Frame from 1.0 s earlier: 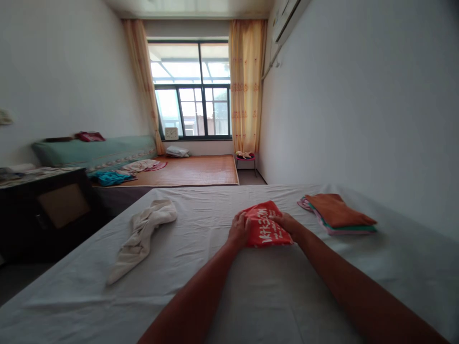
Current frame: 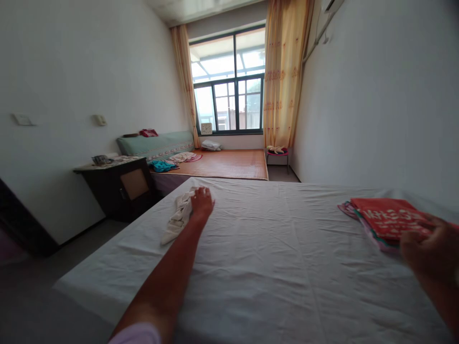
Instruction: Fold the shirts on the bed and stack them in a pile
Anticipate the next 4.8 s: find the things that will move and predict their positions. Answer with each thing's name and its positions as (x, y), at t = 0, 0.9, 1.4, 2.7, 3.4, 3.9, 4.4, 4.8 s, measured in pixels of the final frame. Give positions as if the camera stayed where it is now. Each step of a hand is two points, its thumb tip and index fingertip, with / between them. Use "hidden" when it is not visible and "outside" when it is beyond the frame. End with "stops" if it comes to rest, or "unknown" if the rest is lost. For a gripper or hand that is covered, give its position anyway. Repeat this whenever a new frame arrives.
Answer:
white T-shirt with cartoon print: (179, 216) (260, 237) (267, 225) (261, 217) (289, 185) (277, 190) (263, 196) (270, 233)
left hand: (215, 201)/(212, 191) (241, 220)/(248, 219) (204, 179)/(210, 176) (238, 196)/(241, 200) (210, 181)/(210, 177) (215, 141)/(215, 140) (188, 201)/(191, 197) (208, 228)/(210, 231)

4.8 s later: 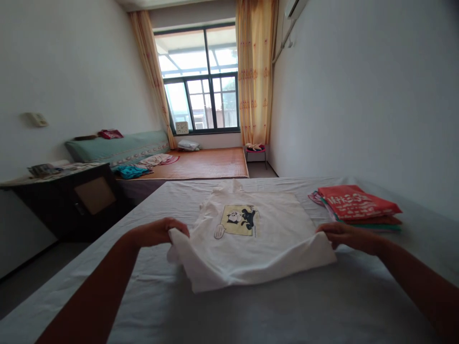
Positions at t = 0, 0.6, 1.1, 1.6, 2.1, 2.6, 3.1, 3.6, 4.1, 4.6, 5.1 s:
white T-shirt with cartoon print: (251, 234) (251, 215) (255, 218) (251, 223) (248, 226) (242, 225) (244, 227) (255, 222) (257, 223) (259, 225) (257, 221)
left hand: (184, 241)/(188, 243) (196, 229)/(199, 218) (197, 221)/(200, 218) (195, 228)/(198, 223) (202, 216)/(202, 214) (201, 202)/(200, 201) (198, 207)/(203, 207) (216, 227)/(216, 216) (212, 224)/(210, 214) (214, 196)/(212, 198) (220, 186)/(220, 188)
right hand: (322, 237)/(318, 242) (309, 224)/(309, 218) (312, 226)/(313, 229) (303, 223)/(302, 225) (233, 216)/(236, 212) (229, 200)/(231, 200) (239, 209)/(228, 210) (239, 234)/(238, 219) (300, 217)/(296, 210) (286, 196)/(284, 192) (290, 190)/(290, 190)

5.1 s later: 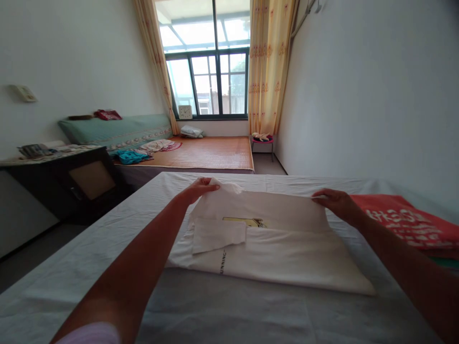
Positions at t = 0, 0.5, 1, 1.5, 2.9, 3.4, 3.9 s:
white T-shirt with cartoon print: (267, 239) (266, 254) (260, 255) (269, 257) (260, 264) (249, 255) (233, 255)
left hand: (220, 188)/(221, 189) (201, 234)/(203, 235) (203, 229)/(207, 212) (205, 226)/(213, 216) (237, 276)/(247, 255) (235, 276)/(249, 259) (232, 275)/(247, 260)
right hand: (314, 199)/(312, 198) (345, 255)/(340, 256) (238, 227)/(239, 213) (231, 228)/(224, 221) unknown

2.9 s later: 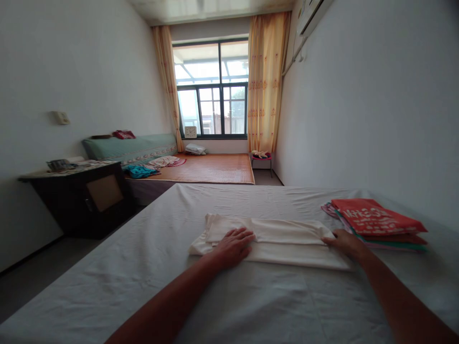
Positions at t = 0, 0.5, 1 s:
white T-shirt with cartoon print: (267, 242) (258, 239) (246, 238)

